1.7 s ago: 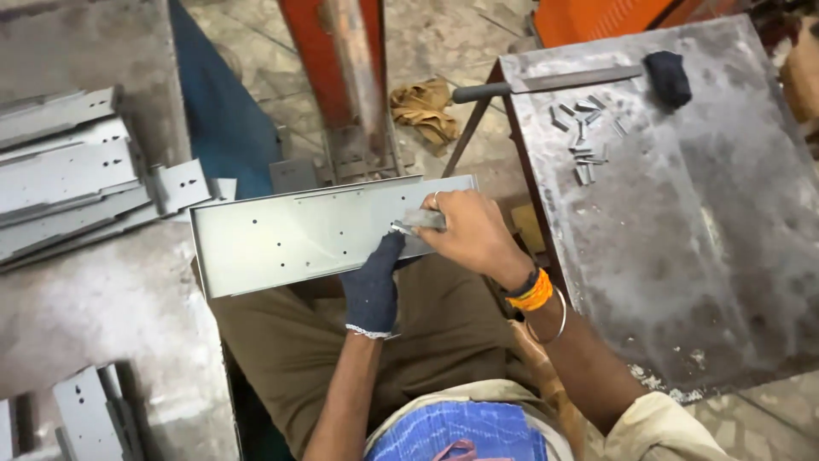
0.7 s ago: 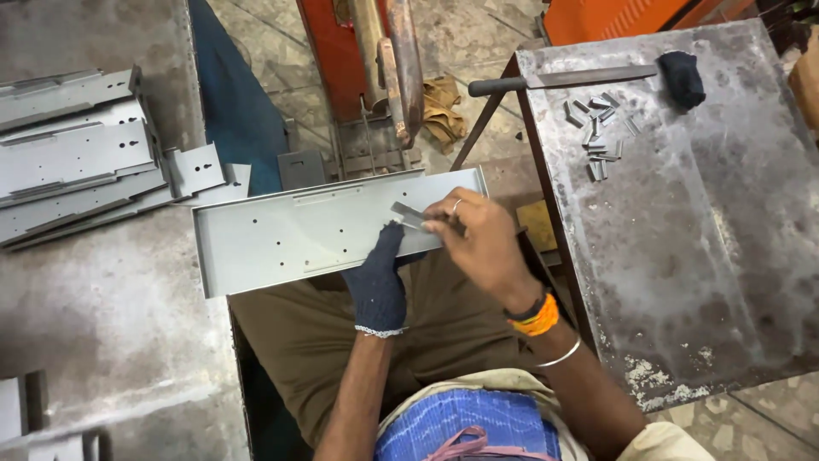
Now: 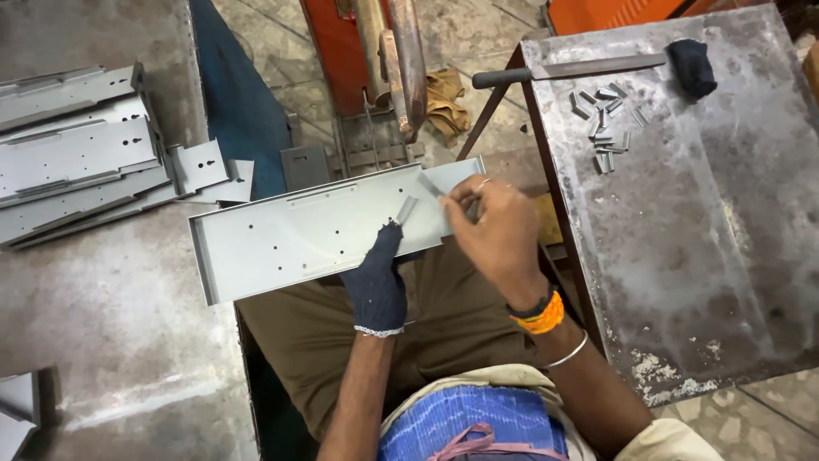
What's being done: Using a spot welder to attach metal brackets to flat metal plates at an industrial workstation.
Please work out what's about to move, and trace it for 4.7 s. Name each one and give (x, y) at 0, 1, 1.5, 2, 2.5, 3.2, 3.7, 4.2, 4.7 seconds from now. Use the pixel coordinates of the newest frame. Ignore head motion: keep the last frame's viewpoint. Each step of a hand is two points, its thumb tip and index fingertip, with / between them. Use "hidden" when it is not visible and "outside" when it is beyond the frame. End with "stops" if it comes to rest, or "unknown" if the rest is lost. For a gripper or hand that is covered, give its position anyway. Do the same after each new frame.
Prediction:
grey perforated metal plate: (337, 232) (320, 246) (315, 248) (259, 234) (247, 223) (259, 206) (259, 189) (252, 222) (172, 418)
flat metal strip tool: (435, 191) (445, 186) (497, 190) (456, 186) (440, 174) (439, 164) (442, 174) (411, 201) (234, 287)
small metal bracket: (406, 210) (443, 190) (470, 171) (439, 146) (426, 147) (423, 142) (425, 144) (398, 160) hidden
left hand: (388, 247)/(396, 228) (395, 245)/(396, 229) (377, 282)/(382, 234) (365, 245)/(369, 218) (341, 230)/(350, 199) (343, 221)/(352, 187) (342, 193)/(345, 174) (313, 239)/(318, 204) (169, 338)/(181, 319)
right hand: (443, 199)/(453, 198) (450, 200)/(456, 192) (476, 183)/(493, 161) (442, 166)/(443, 139) (424, 159)/(428, 147) (424, 157)/(438, 161) (430, 162)/(431, 136) (397, 192)/(398, 161) (252, 299)/(271, 299)

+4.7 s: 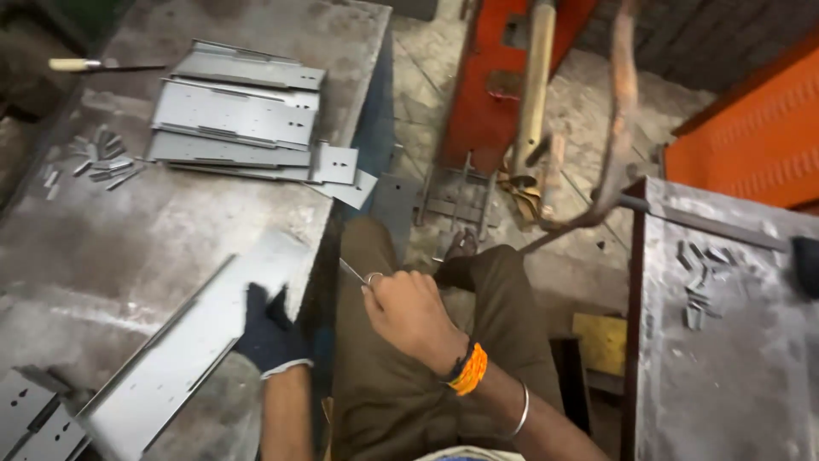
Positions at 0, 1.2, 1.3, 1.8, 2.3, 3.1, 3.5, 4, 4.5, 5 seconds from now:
grey perforated metal plate: (198, 352) (179, 319) stops
grey perforated metal plate: (235, 115) (235, 115) (235, 115) (216, 115) (195, 115) (288, 237) (362, 245) (395, 248) (467, 269) (465, 264)
flat metal strip tool: (354, 273) (343, 222) (342, 215) (342, 198) (343, 198) (368, 204) (428, 259) (633, 299) (668, 307) (710, 312)
left hand: (262, 288)/(274, 275) (242, 125)/(249, 142) (239, 125)/(244, 139) (248, 87)/(239, 108) (210, 91)/(215, 105) (266, 217)/(279, 192) (323, 223)/(344, 194) (402, 262)/(408, 254) (482, 288)/(477, 279) (473, 282)/(473, 278)
right hand: (366, 290)/(378, 297) (352, 235)/(358, 240) (351, 228)/(357, 231) (351, 212)/(352, 209) (351, 209)/(353, 208) (379, 219)/(373, 226) (438, 272)/(431, 278) (633, 310)/(637, 308) (673, 316)/(678, 316) (695, 319)/(703, 321)

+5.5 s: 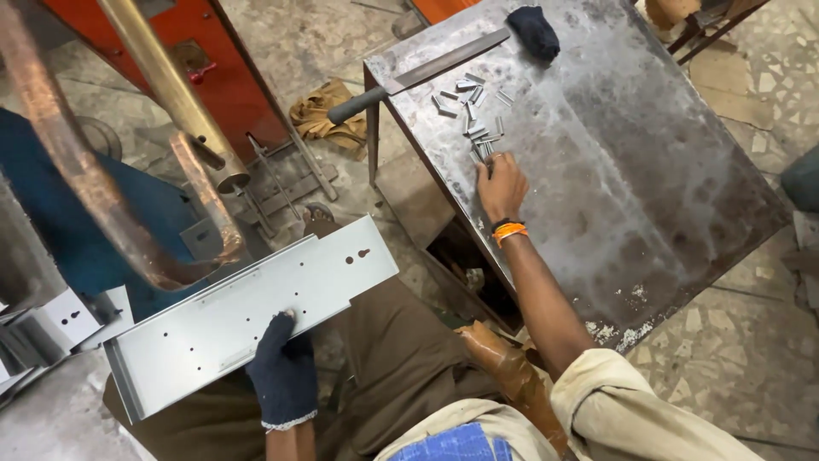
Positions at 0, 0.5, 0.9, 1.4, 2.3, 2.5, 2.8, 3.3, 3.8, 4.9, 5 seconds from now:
grey perforated metal plate: (250, 318) (242, 318) (244, 321) (215, 350) (51, 417) (55, 427) (68, 423) (69, 397) (62, 382) outside outside
flat metal strip tool: (485, 164) (340, 253) (281, 317) (373, 254) (260, 283) (265, 290) (269, 292) (265, 275) (271, 292) (144, 450) outside
small metal bracket: hidden (330, 245) (263, 321) (328, 238) (225, 258) (232, 265) (241, 270) (236, 253) (240, 266) hidden hidden
left hand: (280, 321)/(281, 313) (297, 320)/(300, 294) (296, 335)/(297, 305) (281, 366)/(266, 337) (216, 353)/(202, 326) (228, 348)/(217, 328) (213, 368)/(209, 338) (214, 344)/(203, 316) (201, 350)/(189, 315) outside outside
right hand: (478, 162)/(487, 163) (353, 257)/(358, 253) (289, 325)/(291, 315) (349, 246)/(374, 223) (235, 276)/(241, 254) (241, 283)/(247, 261) (245, 286)/(256, 269) (240, 266)/(267, 263) (250, 297)/(251, 270) outside/(188, 443) outside/(181, 450)

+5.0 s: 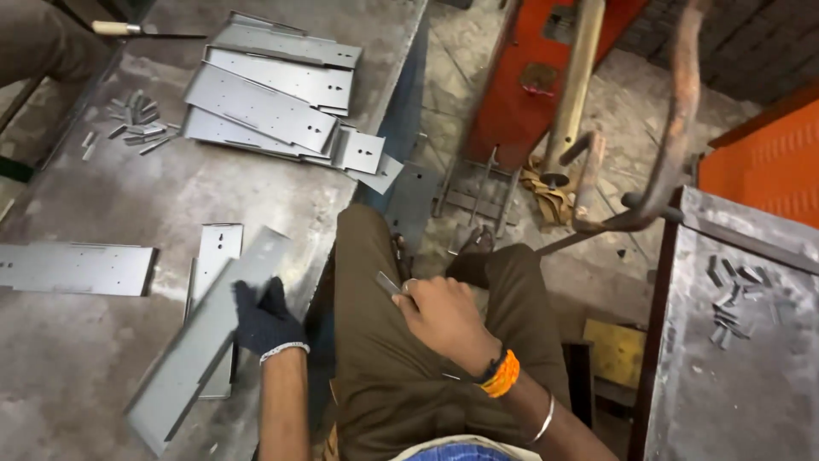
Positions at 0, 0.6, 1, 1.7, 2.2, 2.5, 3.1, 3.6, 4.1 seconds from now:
grey perforated metal plate: (209, 341) (233, 283) (233, 283) (233, 283) (233, 283) (233, 283) (233, 283) (233, 283) hidden
grey perforated metal plate: (261, 109) (261, 109) (251, 118) (439, 247) (534, 274) (531, 274) (519, 266) (505, 270) (483, 274)
flat metal strip tool: (389, 286) (356, 252) (359, 268) (582, 321) (729, 336) (732, 333) (645, 321) (617, 302) (666, 328)
small metal bracket: hidden hidden hidden hidden hidden (722, 321) (626, 302) (607, 300) (661, 311)
left hand: (246, 286)/(258, 277) (282, 135)/(288, 142) (269, 125)/(275, 136) (454, 277)/(463, 271) (566, 305)/(565, 292) (559, 303)/(558, 293) (554, 311)/(580, 299) (537, 311)/(566, 295) (521, 323)/(550, 298)
right hand: (396, 298)/(410, 303) (360, 264)/(361, 260) (364, 276)/(367, 281) (580, 321)/(575, 324) (710, 325)/(715, 338) (719, 326)/(739, 340) (641, 325)/(654, 313) (623, 310)/(625, 297) (650, 314)/(663, 313)

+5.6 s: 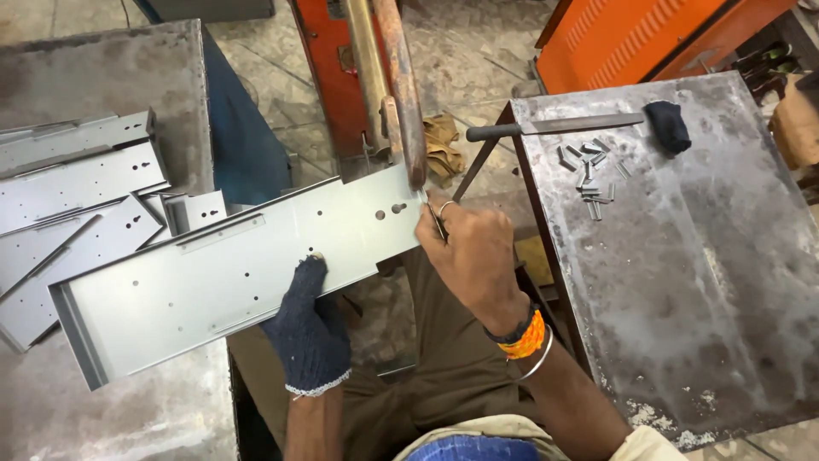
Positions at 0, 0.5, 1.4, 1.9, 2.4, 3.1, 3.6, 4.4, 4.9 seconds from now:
grey perforated metal plate: (243, 275) (244, 274) (249, 238) (263, 253) (220, 319) outside stops
grey perforated metal plate: (74, 265) (74, 265) (74, 265) (74, 265) (74, 265) (74, 265) (78, 277) (230, 288) (398, 247)
flat metal strip tool: (435, 220) (436, 220) (444, 214) (442, 234) (372, 279) (295, 329) (264, 323) (400, 265) (577, 223)
left hand: (327, 284)/(322, 264) (332, 290)/(323, 261) (330, 254)/(323, 224) (324, 272)/(322, 247) (334, 319)/(326, 289) (211, 372)/(215, 368) (108, 277)/(122, 273) (277, 309)/(274, 286) (425, 270)/(425, 252)
right hand: (421, 210)/(431, 214) (422, 212)/(436, 223) (431, 213)/(435, 173) (434, 239)/(437, 216) (376, 263)/(391, 266) (306, 341)/(324, 336) (277, 334)/(295, 328) (404, 276)/(404, 268) (564, 222)/(569, 230)

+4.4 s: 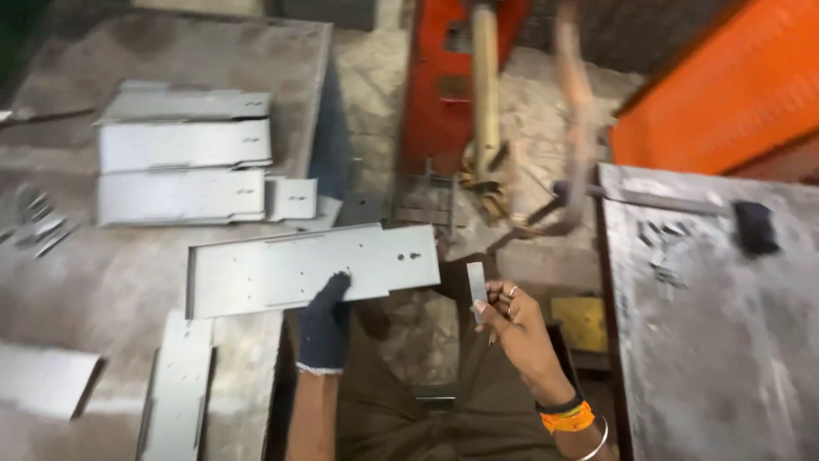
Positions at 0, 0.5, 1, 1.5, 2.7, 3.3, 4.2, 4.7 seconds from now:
grey perforated metal plate: (312, 270) (503, 272) (551, 273) (510, 276) (494, 298) (504, 300) (477, 306) (493, 300)
flat metal strip tool: (477, 291) (651, 293) (641, 238) (632, 273) (541, 300) (540, 299) (656, 308) (616, 305)
small metal bracket: hidden hidden hidden (612, 267) (530, 296) (527, 295) (630, 281) (605, 269)
left hand: (342, 300)/(347, 278) (490, 300)/(495, 283) (519, 291)/(514, 278) (502, 302)/(512, 287) (499, 318)/(504, 302) (497, 315)/(506, 298) (476, 342)/(490, 304) (454, 325)/(465, 292)
right hand: (480, 303)/(479, 294) (638, 290)/(641, 298) (640, 242)/(652, 236) (613, 269)/(612, 270) (558, 311)/(555, 300) (554, 312)/(550, 298) (631, 294)/(671, 283) (608, 288)/(611, 271)

